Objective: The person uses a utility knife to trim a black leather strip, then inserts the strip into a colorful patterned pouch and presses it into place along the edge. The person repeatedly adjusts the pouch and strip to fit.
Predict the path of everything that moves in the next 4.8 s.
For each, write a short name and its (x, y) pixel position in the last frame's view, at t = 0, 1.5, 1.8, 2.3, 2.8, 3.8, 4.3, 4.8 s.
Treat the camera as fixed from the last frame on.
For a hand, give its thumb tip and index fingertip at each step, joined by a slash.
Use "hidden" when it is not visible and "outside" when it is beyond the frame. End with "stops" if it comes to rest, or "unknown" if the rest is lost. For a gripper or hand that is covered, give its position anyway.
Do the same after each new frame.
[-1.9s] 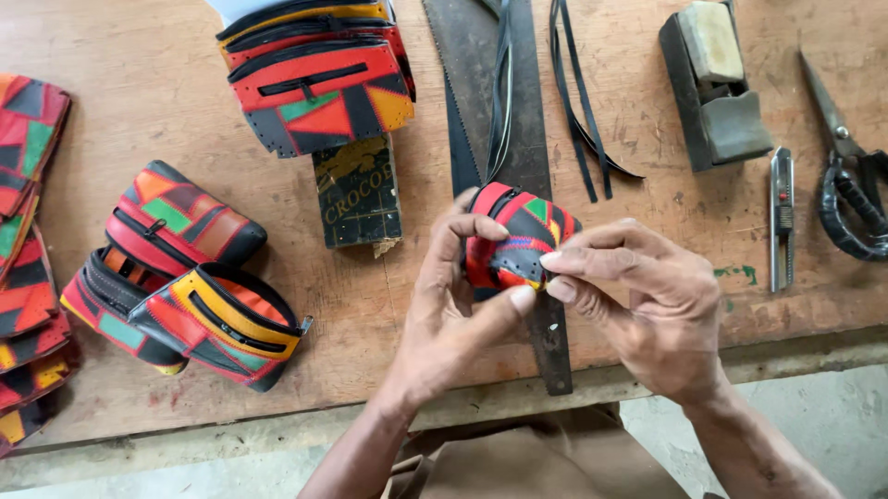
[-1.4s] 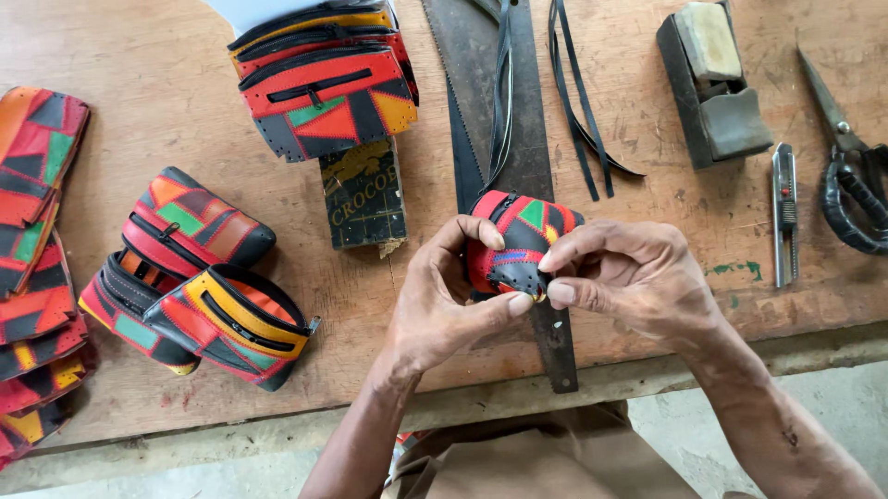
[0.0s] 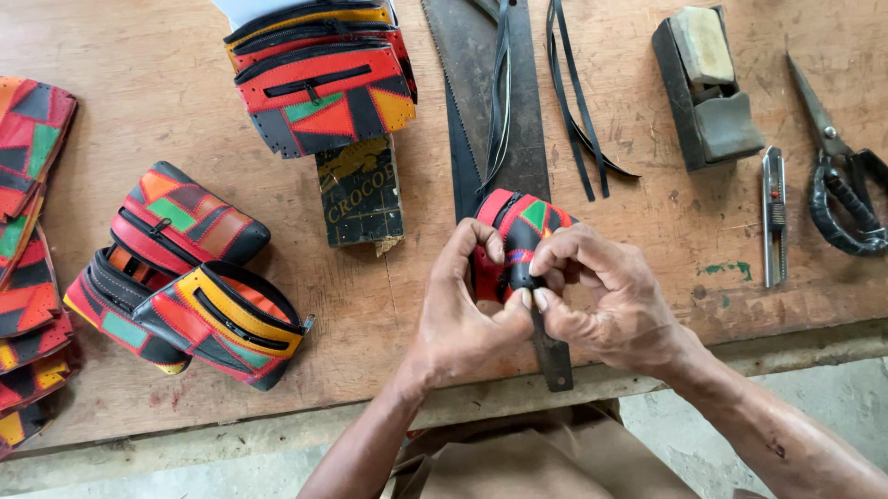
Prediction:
left hand: (527, 298)/(501, 264) (520, 319)/(510, 265) (524, 320)/(513, 268) (522, 318)/(511, 270) (510, 322)/(499, 268) (516, 304)/(501, 250) (528, 298)/(506, 248) (542, 280)/(540, 246)
right hand: (539, 295)/(539, 272) (557, 315)/(542, 291) (557, 315)/(543, 297) (535, 314)/(538, 294) (545, 318)/(544, 291) (545, 298)/(544, 265) (557, 296)/(554, 256) (594, 284)/(608, 257)

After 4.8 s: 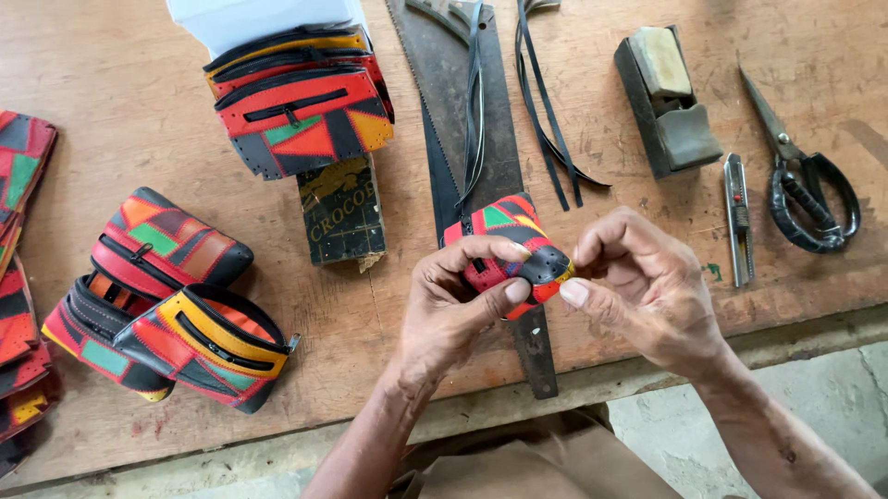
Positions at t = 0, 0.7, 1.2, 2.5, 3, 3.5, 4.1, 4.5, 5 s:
left hand: (520, 288)/(518, 255) (533, 298)/(532, 235) (531, 294)/(524, 223) (500, 296)/(480, 228) (489, 308)/(492, 259) (491, 318)/(489, 283) (505, 315)/(494, 279) (495, 313)/(496, 279) (496, 314)/(493, 287)
right hand: (571, 289)/(582, 263) (589, 242)/(599, 221) (564, 274)/(580, 227) (508, 296)/(510, 237) (524, 299)/(507, 266) (522, 315)/(509, 284) (525, 315)/(509, 286) (528, 307)/(510, 287) (517, 319)/(502, 297)

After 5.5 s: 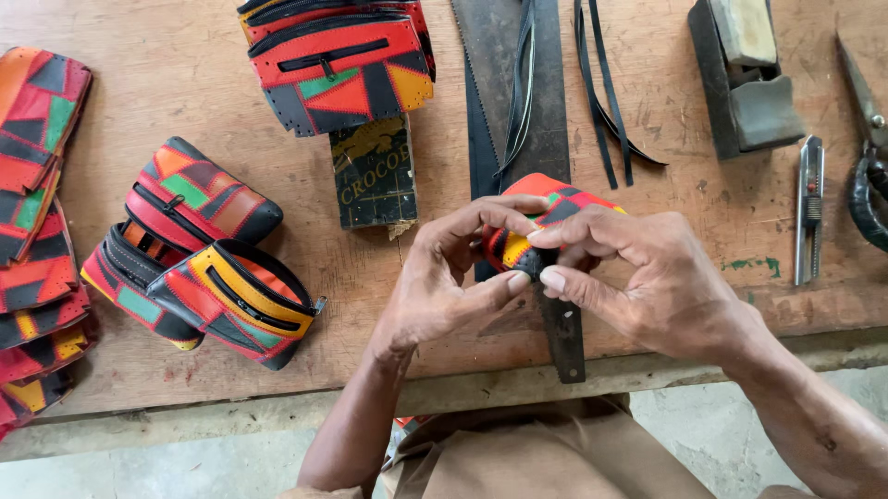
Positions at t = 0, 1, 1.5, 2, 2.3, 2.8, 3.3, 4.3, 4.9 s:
colorful patchwork zip pouch: (544, 222) (529, 218) (550, 243) (543, 228) (543, 251) (482, 336) (549, 288) (622, 291) (622, 291)
black leather strip: (610, 90) (610, 90) (610, 90) (610, 90) (610, 90) (610, 90) (625, 39) (884, 9) (795, 74)
bunch of thin black leather strips: (597, 105) (597, 105) (597, 105) (597, 105) (597, 105) (597, 105) (597, 105) (618, 23) (598, 35)
left hand: (525, 283)/(534, 234) (516, 254)/(523, 210) (540, 316)/(552, 236) (529, 288)/(539, 211) (526, 287)/(513, 221) (488, 275)/(493, 251) (570, 167)/(546, 129) (636, 48)/(643, 18) (629, 178)/(626, 139)
right hand: (555, 283)/(541, 239) (555, 257)/(533, 224) (578, 310)/(570, 266) (609, 245)/(593, 210) (590, 286)/(592, 240) (622, 189)/(626, 179) outside (857, 12)/(840, 20) (796, 36)/(800, 3)

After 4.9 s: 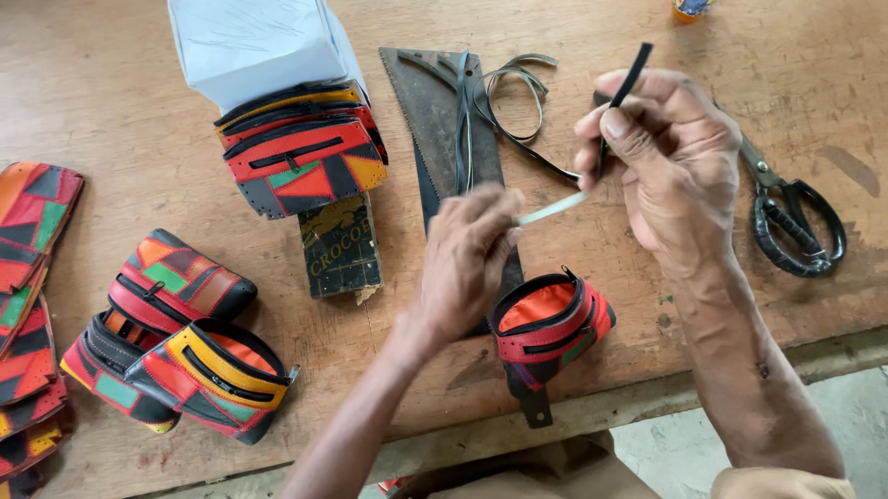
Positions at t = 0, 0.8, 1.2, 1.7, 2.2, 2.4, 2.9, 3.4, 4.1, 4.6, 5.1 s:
colorful patchwork zip pouch: (549, 328) (485, 274) (459, 301) (463, 292) (484, 279) (486, 279) (479, 276) (482, 278) (491, 268) (493, 274) (492, 276)
black leather strip: (604, 146) (617, 219) (541, 276) (598, 236) (559, 274) (530, 296) (489, 289) (478, 287) (482, 287) (459, 301) (442, 321)
left hand: (531, 229)/(523, 198) (456, 309)/(449, 234) (433, 285)/(414, 228) (442, 307)/(438, 274) (462, 309)/(463, 266) (470, 300)/(470, 251) (478, 291)/(479, 244) (483, 292)/(486, 246) (488, 297)/(487, 246) (478, 318)/(487, 251) (491, 310)/(488, 263)
right hand: (613, 116)/(612, 94) (652, 205)/(631, 190) (556, 249)/(547, 245) (617, 203)/(609, 192) (577, 285)/(574, 273) (536, 310)/(544, 295) (510, 291)/(519, 274) (493, 289)/(514, 272) (520, 312)/(542, 275) (507, 312)/(527, 276) (513, 320)/(519, 295)

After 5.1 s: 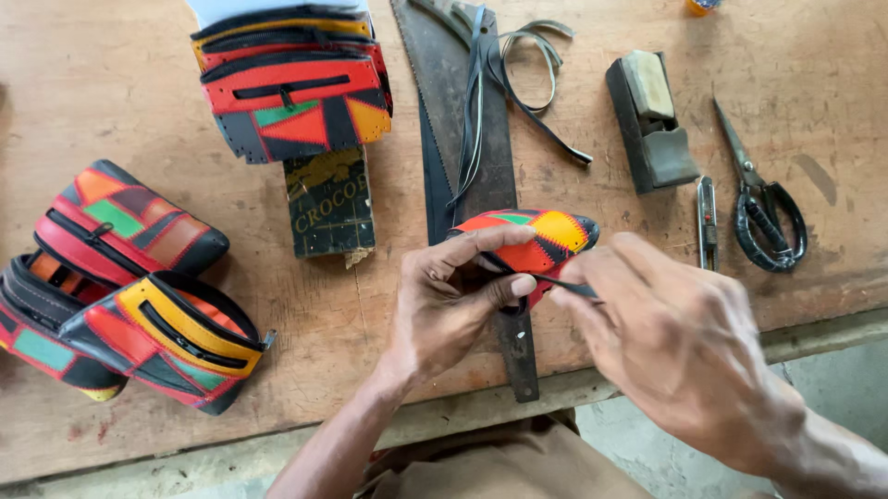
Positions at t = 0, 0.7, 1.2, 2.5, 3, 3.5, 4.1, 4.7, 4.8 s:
colorful patchwork zip pouch: (529, 248) (523, 241) (521, 242) (518, 248) (520, 247) (510, 246) (502, 249) stops
black leather strip: (576, 288) (573, 257) (580, 245) (594, 226) (602, 220) (592, 233) (578, 263) (596, 245) (596, 241)
left hand: (532, 283)/(529, 233) (523, 264)/(519, 221) (520, 263)/(516, 225) (531, 248)/(521, 208) (529, 249)/(517, 214) (528, 252)/(511, 221) (533, 255)/(508, 231) (534, 270)/(505, 244) (533, 273)/(504, 247)
right hand: (564, 296)/(576, 269) (544, 283)/(565, 247) (580, 255)/(583, 229) (591, 226)/(604, 220) (596, 220)/(606, 214) (585, 227)/(598, 222) (567, 260)/(589, 265) (589, 240)/(596, 238) (590, 239)/(597, 237)

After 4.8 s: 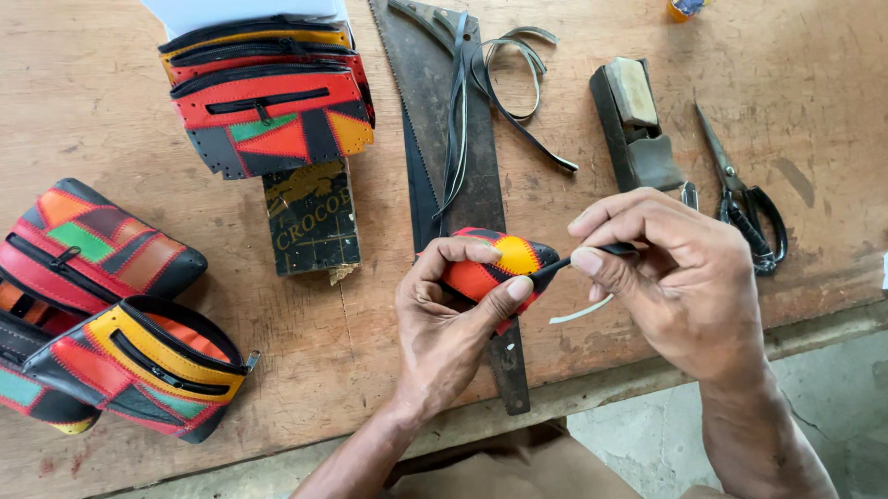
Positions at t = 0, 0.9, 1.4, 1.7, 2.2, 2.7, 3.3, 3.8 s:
colorful patchwork zip pouch: (497, 269) (458, 289) (443, 303) (432, 304) (403, 315) (416, 301) (422, 297) (430, 287)
black leather strip: (587, 256) (529, 308) (492, 344) (453, 361) (415, 376) (429, 366) (434, 356) (445, 350)
left hand: (525, 288)/(494, 261) (464, 347)/(422, 297) (428, 353)/(406, 300) (442, 402)/(407, 329) (423, 392)/(399, 336) (428, 390)/(413, 329) (428, 382)/(419, 324) (417, 375)/(424, 326)
right hand: (581, 255)/(588, 252) (524, 316)/(521, 307) (480, 341)/(491, 336) (429, 364)/(441, 354) (411, 372)/(411, 362) (416, 367)/(408, 356) (431, 357)/(431, 344) (436, 349)/(436, 341)

